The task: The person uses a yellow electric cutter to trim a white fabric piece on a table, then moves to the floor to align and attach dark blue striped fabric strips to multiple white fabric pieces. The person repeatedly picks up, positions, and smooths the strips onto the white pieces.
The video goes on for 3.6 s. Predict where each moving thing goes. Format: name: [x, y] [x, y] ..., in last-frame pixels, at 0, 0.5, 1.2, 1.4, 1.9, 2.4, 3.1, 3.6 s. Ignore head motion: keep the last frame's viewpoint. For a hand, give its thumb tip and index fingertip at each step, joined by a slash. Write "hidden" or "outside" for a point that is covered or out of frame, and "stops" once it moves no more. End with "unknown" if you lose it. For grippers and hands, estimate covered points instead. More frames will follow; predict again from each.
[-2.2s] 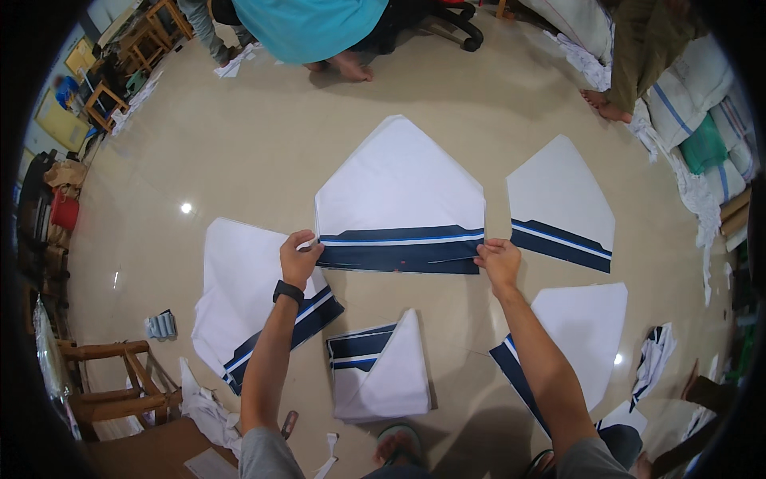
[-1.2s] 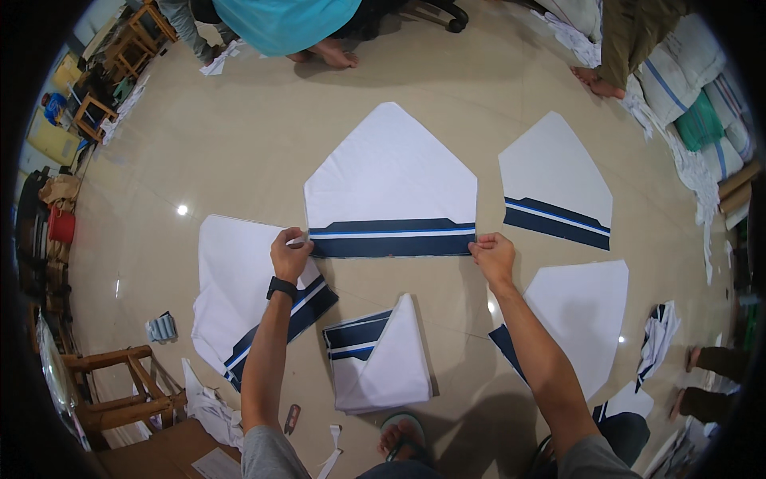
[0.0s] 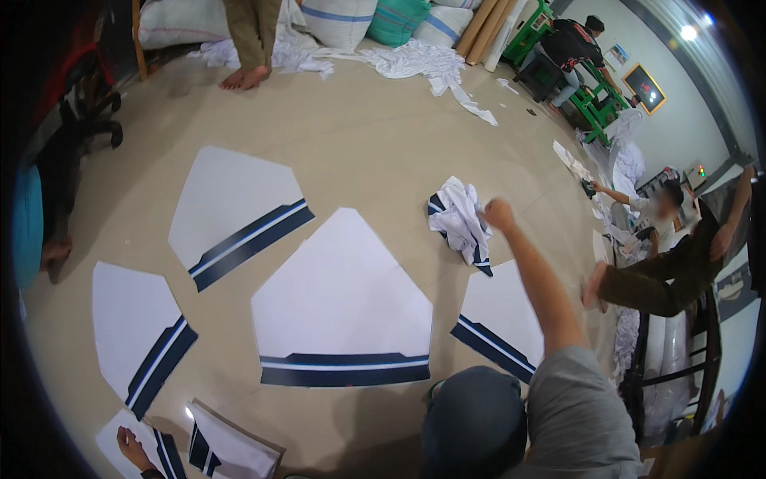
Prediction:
white fabric piece with navy striped band: [462, 211] [466, 182] [245, 437] [234, 451] [199, 416] [203, 372] [265, 358] [229, 286]
left hand: [123, 428]/[118, 424] [160, 356]/[148, 332] [216, 398]/[225, 400] [178, 396]/[181, 391] [108, 409]/[111, 403] [158, 424]/[143, 412] [183, 399]/[176, 384] [110, 346]/[112, 320]
right hand: [479, 209]/[486, 211] [481, 159]/[477, 163] [285, 336]/[282, 293] [265, 406]/[251, 397] [308, 261]/[292, 243] [345, 228]/[331, 215] [379, 178]/[365, 182] [391, 160]/[379, 148]

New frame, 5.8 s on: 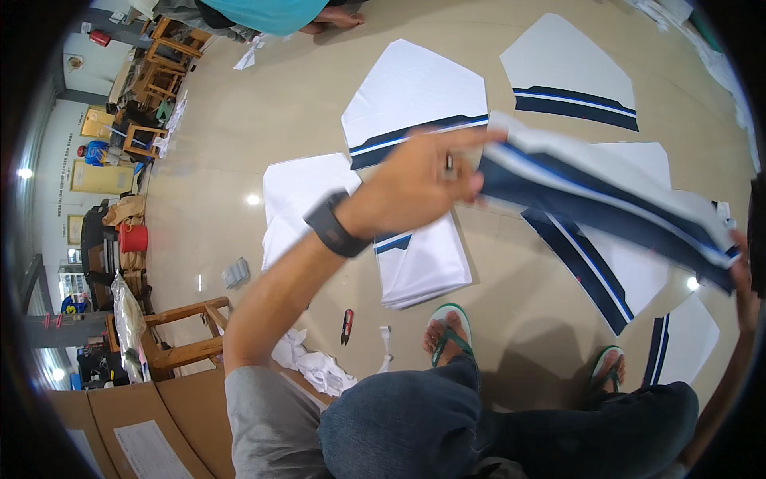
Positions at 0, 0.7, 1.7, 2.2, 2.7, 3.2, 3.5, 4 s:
white fabric piece with navy striped band: [604, 198] [539, 334] stops
white fabric piece with navy striped band: [425, 263] [425, 255] [411, 258] [449, 247] [459, 242] [461, 243] [459, 242] [452, 246]
left hand: [478, 190]/[501, 149] [397, 308]/[395, 294] [396, 288]/[386, 269] [432, 267]/[409, 242] [433, 268]/[409, 242] [432, 268]/[409, 241] [431, 265]/[409, 238] [394, 280]/[410, 265]
right hand: [721, 278]/[724, 246] [602, 299]/[601, 289] [419, 276]/[420, 260] [514, 242]/[519, 233] [531, 227]/[542, 216] [509, 194]/[508, 187] [507, 206]/[501, 200] [528, 282]/[514, 280]

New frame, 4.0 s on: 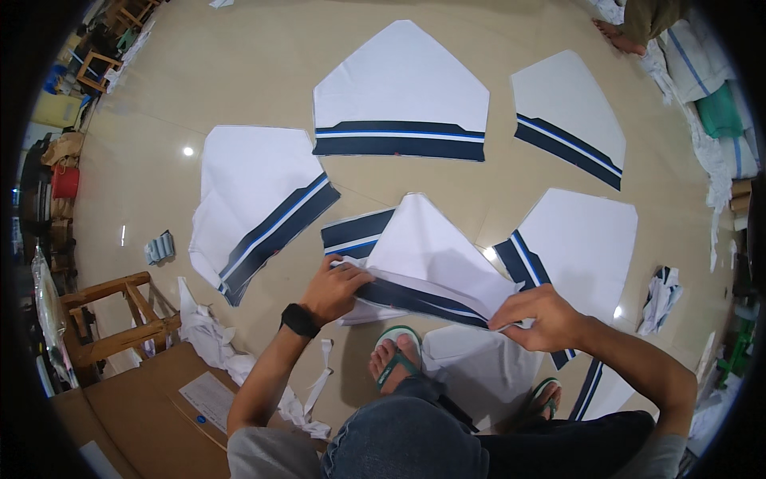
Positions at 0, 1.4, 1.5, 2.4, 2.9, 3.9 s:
white fabric piece with navy striped band: [479, 371] [479, 371] [479, 371] [479, 371] [486, 365] [444, 334]
white fabric piece with navy striped band: [429, 273] [450, 419] [444, 417] outside stops
left hand: [349, 291]/[371, 279] [318, 378]/[323, 369] [323, 379]/[328, 369] [391, 391]/[388, 382] [415, 399]/[416, 398] [275, 333]/[299, 317]
right hand: [509, 330]/[495, 326] [491, 334]/[479, 336] [492, 336]/[480, 338] [473, 400]/[474, 393] [492, 411]/[488, 406] [598, 268]/[591, 251]

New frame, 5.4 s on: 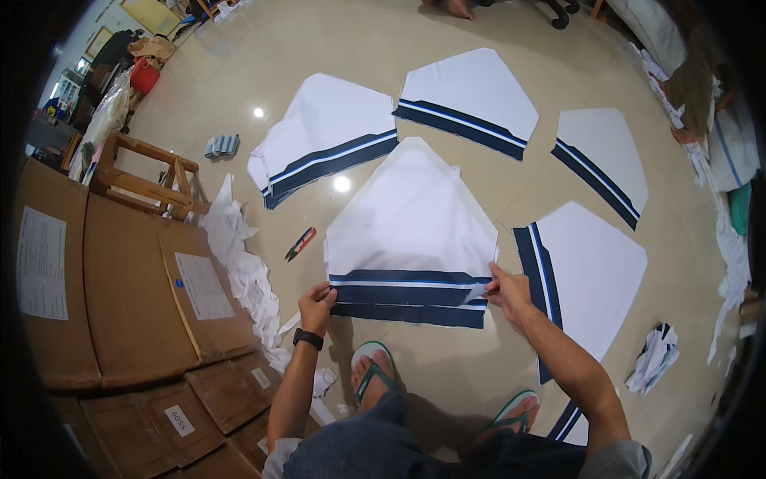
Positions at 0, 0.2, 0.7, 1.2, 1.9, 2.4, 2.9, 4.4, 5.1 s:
white fabric piece with navy striped band: [410, 230] [409, 231] [411, 242] [413, 245] stops
white fabric piece with navy striped band: hidden hidden hidden hidden [667, 353] [678, 366] [724, 305] [647, 164] [637, 172]
left hand: [334, 291]/[329, 283] [332, 292]/[327, 283] [329, 300]/[324, 290] [329, 304]/[323, 293] [311, 274]/[307, 265] [419, 161]/[416, 141] [658, 312]/[671, 248] [585, 124]/[576, 119] [571, 173]/[597, 138]
right hand: [490, 268]/[489, 283] [484, 288]/[489, 290] [485, 304]/[490, 302] [485, 311]/[491, 309] [565, 369]/[566, 367] [662, 361]/[664, 364] [744, 219]/[726, 214] unknown

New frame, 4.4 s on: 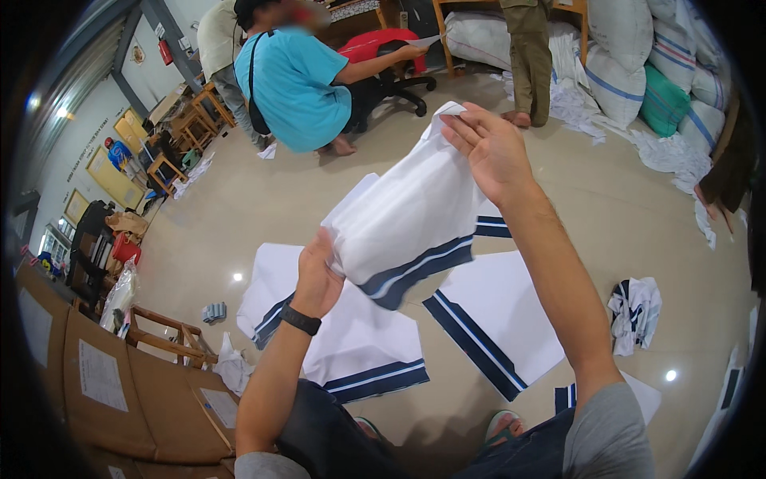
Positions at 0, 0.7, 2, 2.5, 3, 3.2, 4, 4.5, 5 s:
white fabric piece with navy striped band: [405, 225] [400, 237] [286, 262] [292, 301] [309, 324] [310, 329] [312, 327] [315, 324] [385, 350]
left hand: [344, 240]/[358, 231] [333, 271]/[351, 243] [236, 275]/[244, 277] [299, 356]/[301, 354] [316, 392]/[313, 387] [318, 400]/[313, 395] [320, 405]/[313, 398] [319, 406]/[312, 399] [301, 402]/[297, 399]
right hand: [470, 111]/[465, 107] [458, 134]/[453, 131] [373, 216]/[365, 206] [418, 317]/[411, 309] [425, 360]/[429, 360] [429, 368]/[434, 364] [439, 374]/[444, 368] [437, 375]/[441, 369] [601, 284]/[604, 284]

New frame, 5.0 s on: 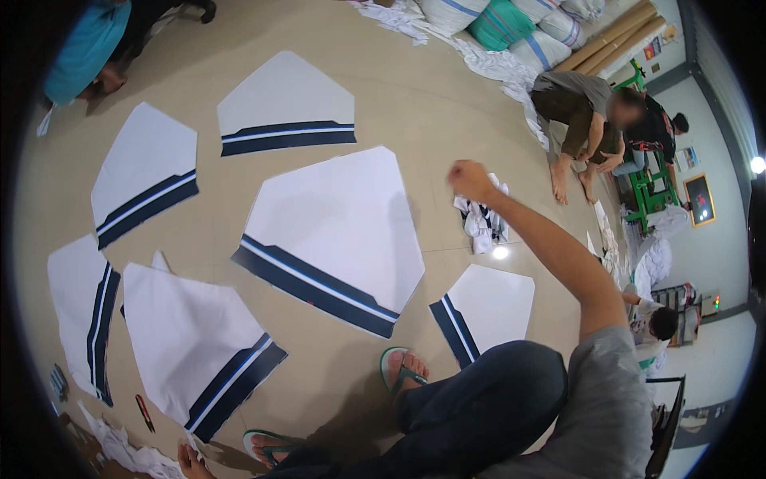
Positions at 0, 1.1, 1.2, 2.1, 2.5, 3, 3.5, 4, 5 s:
white fabric piece with navy striped band: hidden [228, 303] [258, 336] [236, 276] [244, 291] [323, 323] [355, 325] [255, 349] hidden
left hand: [186, 445]/[180, 441] [257, 324]/[225, 284] [229, 334]/[205, 313] [145, 292]/[152, 281] [135, 280]/[142, 288] [216, 379]/[212, 346] [245, 409]/[245, 394] [157, 446]/[150, 437] unknown
right hand: [446, 185]/[449, 185] [303, 282]/[281, 249] [303, 216]/[289, 204] [339, 205]/[325, 191] [329, 233]/[339, 232] [410, 289]/[411, 276] [463, 242]/[464, 232] [359, 169]/[352, 162] unknown

